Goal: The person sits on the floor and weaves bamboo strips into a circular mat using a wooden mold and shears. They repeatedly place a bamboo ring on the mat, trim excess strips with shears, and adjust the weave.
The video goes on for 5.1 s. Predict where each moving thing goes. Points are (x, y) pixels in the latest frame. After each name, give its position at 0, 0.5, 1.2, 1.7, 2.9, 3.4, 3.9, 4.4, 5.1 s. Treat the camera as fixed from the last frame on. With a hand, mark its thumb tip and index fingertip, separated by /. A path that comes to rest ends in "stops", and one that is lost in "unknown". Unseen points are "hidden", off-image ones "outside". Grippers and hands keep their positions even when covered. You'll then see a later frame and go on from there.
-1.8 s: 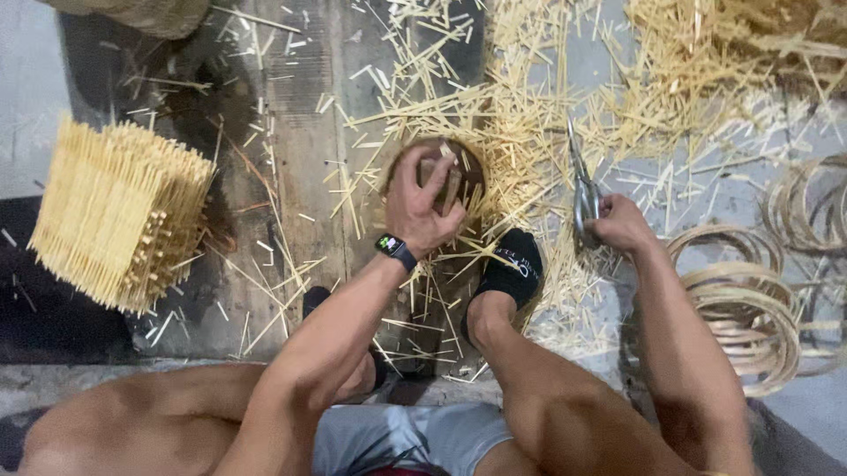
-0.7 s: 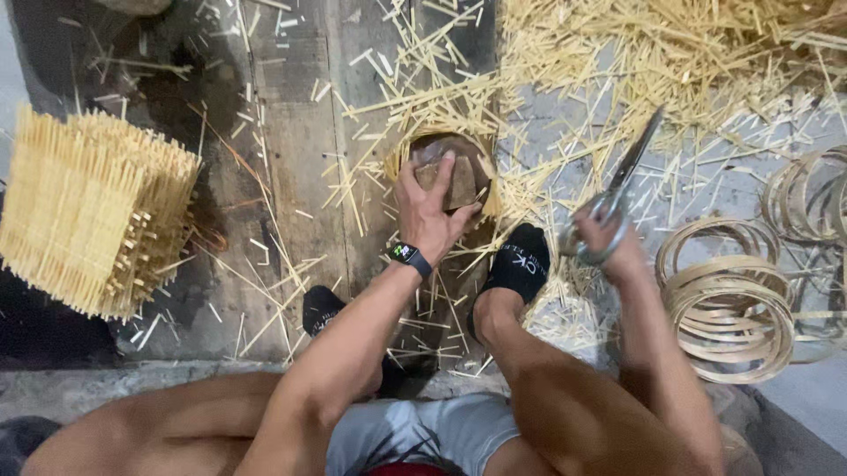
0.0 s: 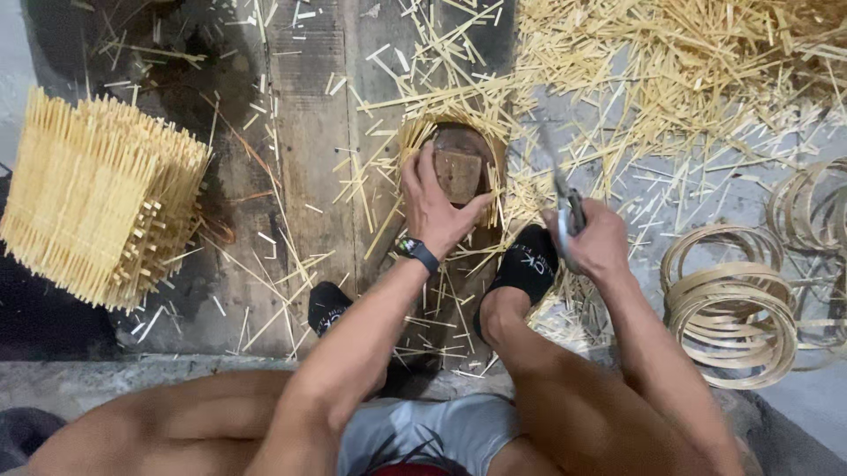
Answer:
metal shears: (564, 198) (532, 172) (539, 165) (539, 158) (520, 153) (528, 154) (530, 156) (541, 153) (640, 152)
round wooden mold with block handle: (457, 169) (461, 171) (472, 176) (463, 176) (459, 171) (465, 176) (464, 170) (468, 174) (476, 199)
small round woven bamboo basket: (454, 164) (459, 164) (469, 168) (460, 171) (457, 164) (464, 169) (463, 168) (467, 174) (475, 196)
left hand: (480, 199)/(428, 141) (486, 199)/(438, 142) (472, 210)/(460, 138) (469, 211)/(453, 137) (480, 192)/(456, 138) (470, 214)/(480, 154) (480, 204)/(457, 134) (469, 220)/(485, 148) (469, 144)/(460, 153)
right hand: (540, 219)/(570, 214) (534, 194)/(565, 176) (551, 181)/(574, 173) (558, 173)/(573, 169) (532, 176)/(561, 162) (553, 169)/(565, 164) (548, 173)/(569, 168) (556, 168)/(577, 167) (512, 189)/(515, 192)

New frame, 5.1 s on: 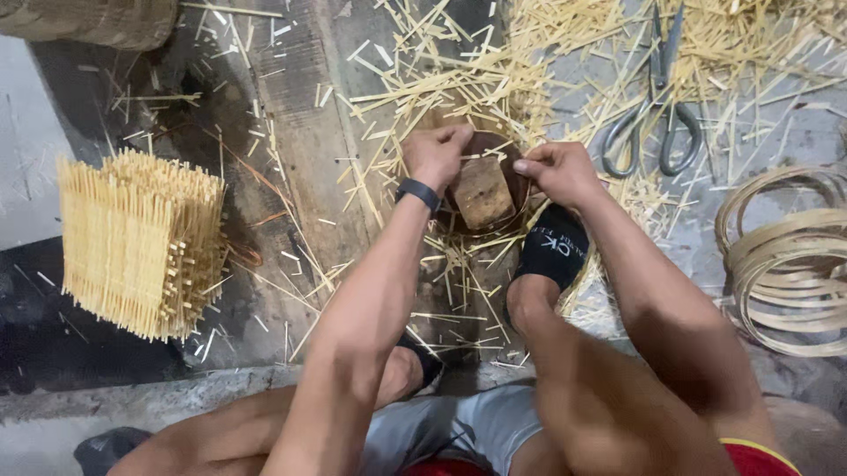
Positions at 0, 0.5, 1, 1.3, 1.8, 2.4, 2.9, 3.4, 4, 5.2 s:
round wooden mold with block handle: (482, 185) (478, 187) (473, 187) (470, 184) (476, 192) (478, 205) (537, 200) (478, 171) (444, 150) (444, 150)
small round woven bamboo basket: (480, 182) (478, 184) (472, 188) (470, 186) (460, 188) (449, 188) outside hidden hidden hidden
square woven bamboo mat: (119, 246) (119, 246) (119, 246) (119, 246) (119, 246) (119, 246) (119, 246) (119, 246) (116, 233) (136, 226)
left hand: (464, 129)/(459, 139) (437, 130)/(435, 133) (432, 188)/(426, 186) (444, 205)/(449, 206) (445, 199)/(441, 186) (406, 164)/(413, 177) (348, 61)/(341, 53) (446, 153)/(446, 147) (205, 231)/(150, 212) (237, 249)/(180, 208)
right hand: (518, 169)/(523, 171) (518, 179)/(527, 176) (517, 196)/(519, 198) (511, 202)/(506, 207) (505, 199)/(522, 162) (497, 198)/(478, 192) (566, 198)/(540, 196) (529, 168)/(496, 163) (513, 185)/(507, 185) (511, 184)/(505, 184)

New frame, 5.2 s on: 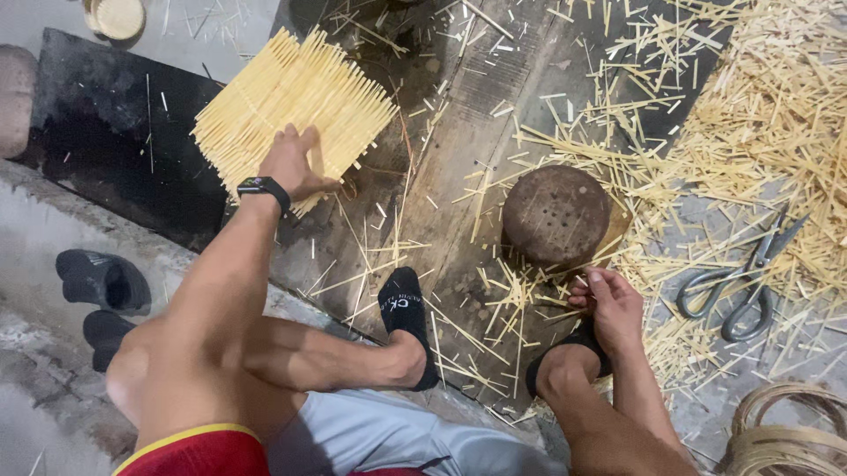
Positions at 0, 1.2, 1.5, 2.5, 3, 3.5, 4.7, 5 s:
square woven bamboo mat: (296, 119) (552, 216) (555, 216) (566, 223) (572, 227) (587, 220) (586, 229) (586, 229)
bamboo strip ring: hidden hidden hidden hidden hidden hidden outside (800, 300)
left hand: (333, 188)/(312, 126) (465, 163)/(462, 145) (465, 110)/(467, 113) (511, 214)/(505, 198) (532, 223)/(530, 187) (532, 264)/(572, 236) (669, 292)/(675, 258) (706, 291)/(710, 305)
right hand: (595, 275)/(586, 272) (598, 251)/(606, 248) (598, 259)/(606, 255) (602, 252)/(606, 242) (606, 254)/(609, 246) (612, 253)/(615, 247) outside (713, 380)/(767, 374)

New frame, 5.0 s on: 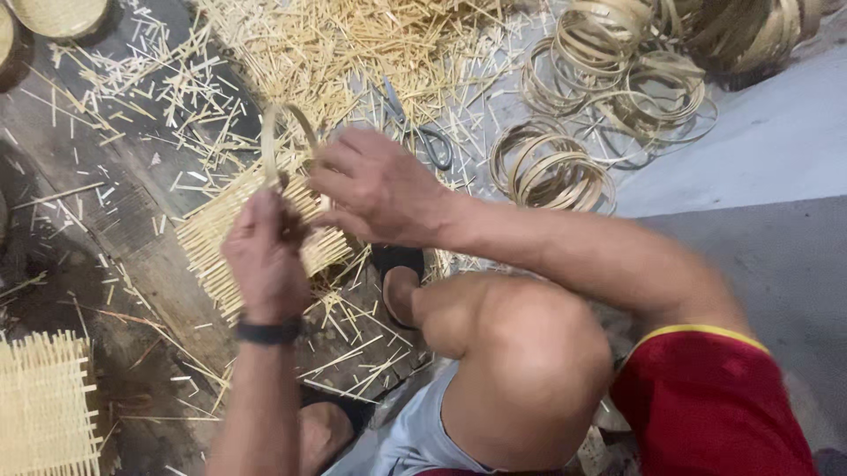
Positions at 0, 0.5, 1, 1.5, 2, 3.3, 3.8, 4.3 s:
bamboo strip ring: (285, 145) (255, 338) (154, 301) (258, 269) (233, 241) (266, 230) stops
left hand: (268, 192)/(290, 193) (120, 232)/(212, 253) (71, 254)/(130, 260) (162, 236)/(163, 266) (149, 242)/(165, 267) (226, 254)/(221, 253) (235, 252)/(226, 252) (227, 235)/(222, 233)
right hand: (318, 228)/(321, 194) (201, 309)/(213, 285) (216, 200)/(222, 182) (241, 189)/(270, 213) (260, 165)/(277, 195) (295, 199)/(296, 190) (297, 203)/(298, 197) (287, 218)/(285, 196)

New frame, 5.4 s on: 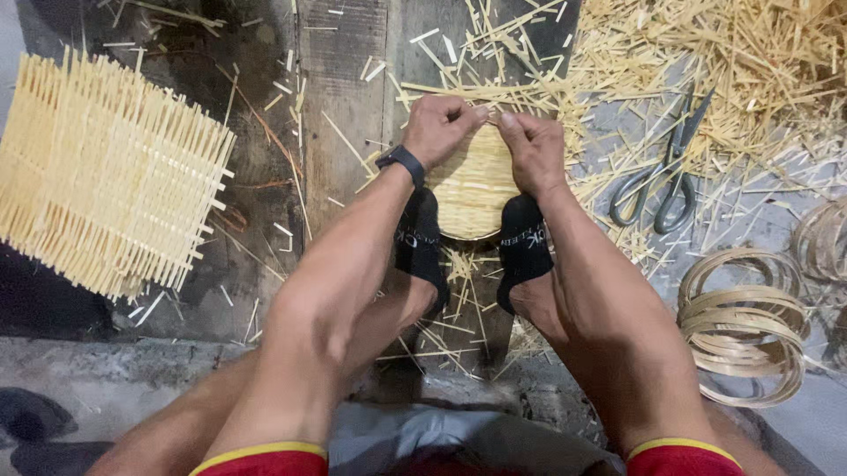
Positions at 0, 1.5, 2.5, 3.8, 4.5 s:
metal shears: (671, 165) (650, 253) (586, 203) (573, 185) (561, 180)
square woven bamboo mat: (474, 178) (488, 189) (500, 190) (488, 193) (483, 195)
left hand: (481, 112)/(472, 121) (503, 223)/(496, 160) (504, 235)/(486, 167) (486, 236)/(496, 173) (496, 246)/(515, 193)
right hand: (503, 120)/(502, 134) (619, 253)/(618, 261) (596, 220)/(616, 210) (583, 202)/(613, 191) (576, 199)/(603, 187)

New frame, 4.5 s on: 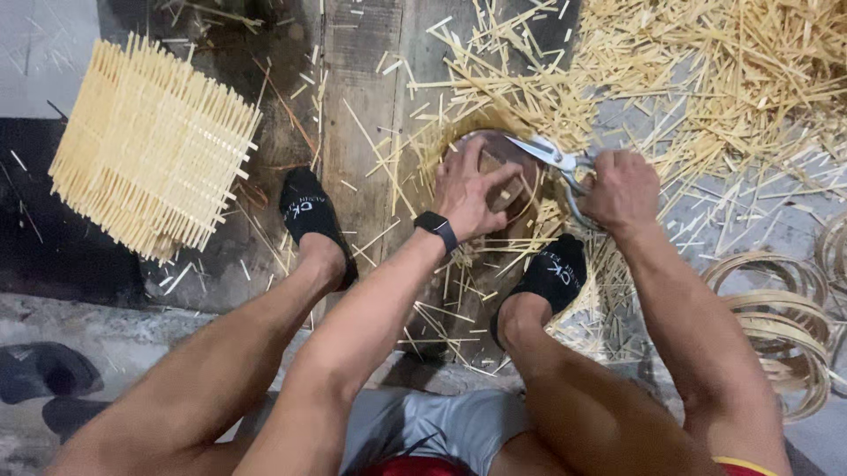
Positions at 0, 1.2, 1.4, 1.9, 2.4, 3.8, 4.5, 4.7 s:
metal shears: (565, 163) (665, 157) (665, 157) (665, 157) (642, 200) (564, 167) (571, 169) (608, 156)
square woven bamboo mat: (487, 169) (498, 170) (504, 179) (502, 180) (498, 176) stops
left hand: (499, 219)/(517, 169) (499, 155)/(483, 130) (511, 157)/(502, 135) (510, 140)/(474, 98) (519, 200)/(480, 147) (490, 208)/(517, 148) (505, 211)/(526, 164) (513, 216)/(522, 155)
right hand: (581, 183)/(607, 172) (571, 188)/(590, 167) (539, 174)/(546, 165) (591, 185)/(626, 171) (626, 241)/(642, 222) (576, 192)/(612, 181) (593, 188)/(610, 184) (603, 188)/(624, 188)

